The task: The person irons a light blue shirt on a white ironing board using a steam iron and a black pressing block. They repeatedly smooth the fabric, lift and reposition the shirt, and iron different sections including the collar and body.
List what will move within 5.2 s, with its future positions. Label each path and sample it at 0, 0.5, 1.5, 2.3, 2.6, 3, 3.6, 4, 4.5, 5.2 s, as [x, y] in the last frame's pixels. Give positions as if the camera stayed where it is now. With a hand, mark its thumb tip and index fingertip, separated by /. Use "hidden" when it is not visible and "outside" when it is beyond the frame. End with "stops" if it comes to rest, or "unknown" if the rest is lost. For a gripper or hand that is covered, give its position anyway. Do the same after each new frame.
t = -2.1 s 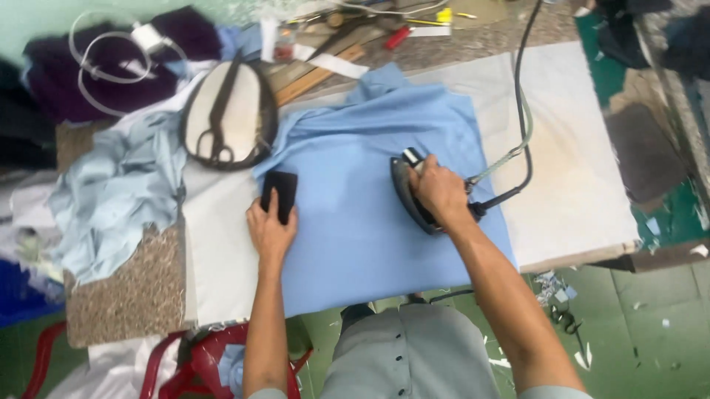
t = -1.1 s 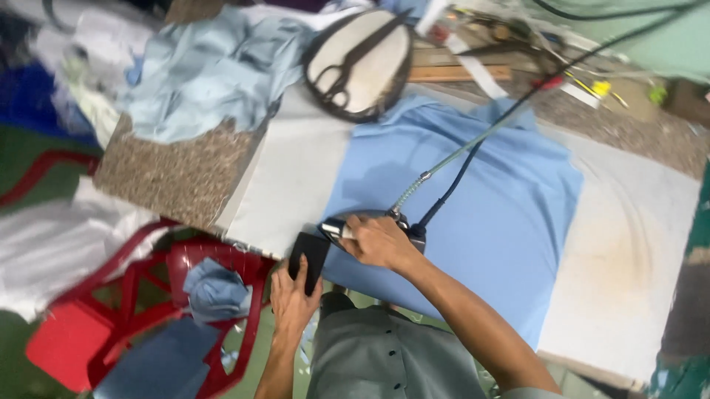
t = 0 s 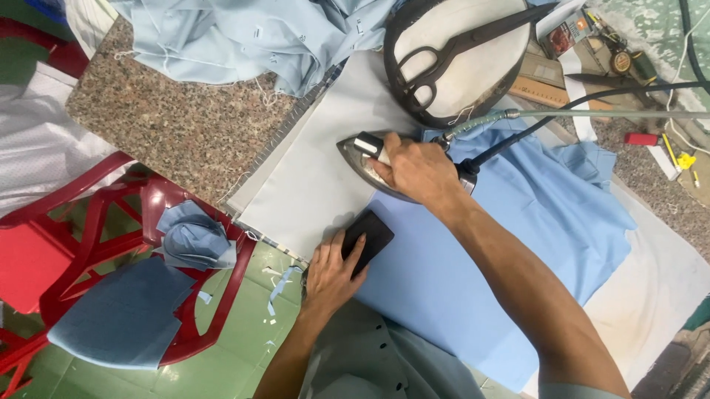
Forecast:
steam iron: [399, 168] [397, 174] [421, 196] [375, 233] [372, 235] [374, 235] [387, 188] [401, 170] [465, 229] [545, 372]
black phone-like pressing block: [362, 244] [353, 256] [337, 192] [355, 131] [354, 132] [333, 150] [346, 258] [357, 253] [385, 209] [409, 186]
left hand: [364, 262]/[364, 236] [358, 272]/[356, 246] [347, 214]/[342, 183] [357, 152]/[361, 125] [356, 156]/[359, 124] [333, 179]/[337, 143] [350, 276]/[350, 251] [364, 271]/[358, 246] [390, 230]/[392, 203] [419, 204]/[425, 179]
right hand: [373, 167]/[397, 153] [372, 161]/[397, 152] [405, 172]/[428, 175] [377, 209]/[388, 229] [377, 210]/[387, 230] [373, 207]/[388, 229] [369, 169]/[395, 171] [376, 152]/[398, 149] [460, 208]/[477, 214] [564, 357]/[564, 370]

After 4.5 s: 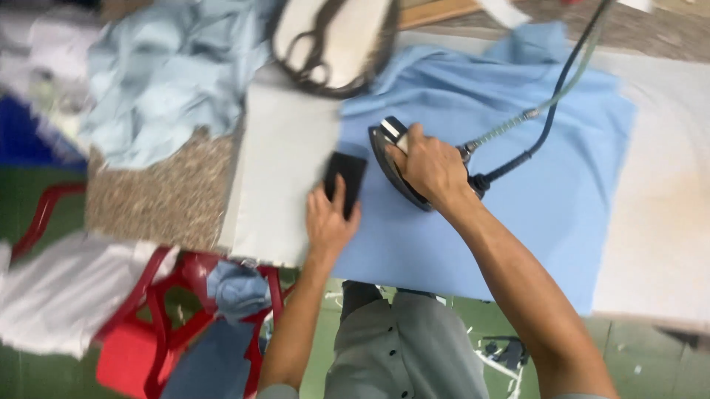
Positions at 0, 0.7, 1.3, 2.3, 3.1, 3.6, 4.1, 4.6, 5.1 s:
steam iron: [413, 166] [586, 273] [623, 244] [699, 212] stops
black phone-like pressing block: [342, 185] [353, 155] [438, 197] [339, 221] [280, 178] stops
light blue sleeveless shirt: [483, 177] [483, 177] [483, 177] [483, 177] [470, 183] [461, 186] [456, 184] stops
left hand: [357, 201]/[341, 176] [371, 166]/[360, 141] [449, 219]/[451, 190] [359, 233]/[345, 212] [421, 221]/[411, 190] [408, 278]/[391, 243] [431, 231]/[416, 199] [431, 143]/[407, 116] [437, 138]/[413, 103]
right hand: [390, 149]/[415, 147] [596, 248]/[611, 263] [633, 223]/[648, 232] [516, 255]/[545, 231] [498, 230]/[520, 205] [483, 291]/[501, 264] [540, 216]/[563, 195] [574, 142]/[585, 96] [566, 132]/[598, 105]

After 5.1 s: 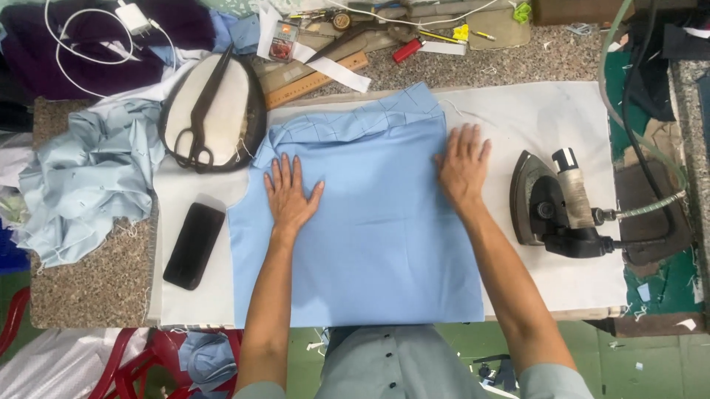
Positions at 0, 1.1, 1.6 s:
left hand: [323, 186]/[298, 161] [357, 274]/[348, 250] [291, 279]/[272, 258]
right hand: [433, 159]/[452, 133] [374, 275]/[378, 254] [408, 252]/[418, 234]

